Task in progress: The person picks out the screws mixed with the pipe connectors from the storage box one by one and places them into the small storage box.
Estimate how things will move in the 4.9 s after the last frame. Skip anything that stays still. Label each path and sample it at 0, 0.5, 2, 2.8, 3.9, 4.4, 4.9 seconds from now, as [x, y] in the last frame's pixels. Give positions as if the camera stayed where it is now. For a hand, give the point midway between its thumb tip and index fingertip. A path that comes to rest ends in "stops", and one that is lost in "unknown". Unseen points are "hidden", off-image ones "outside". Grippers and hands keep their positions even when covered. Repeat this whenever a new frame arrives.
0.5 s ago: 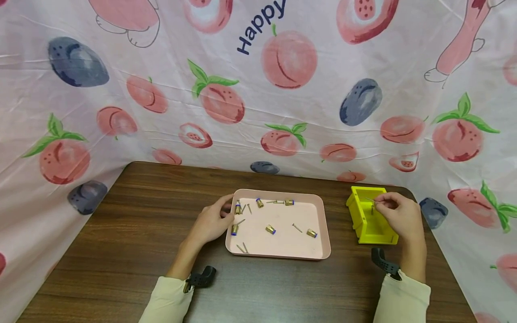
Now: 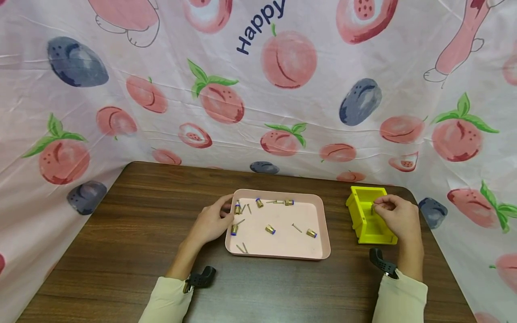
right hand: [366, 204] [366, 203] [334, 198] [310, 202] [293, 206] [287, 215] [288, 223]

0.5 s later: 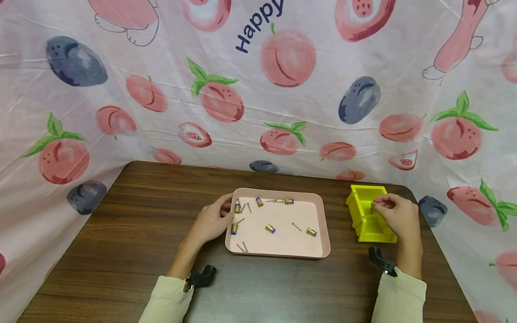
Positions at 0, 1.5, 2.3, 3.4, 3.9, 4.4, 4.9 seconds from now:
right hand: [366, 202] [334, 197] [310, 201] [292, 205] [286, 214] [288, 222] [286, 222]

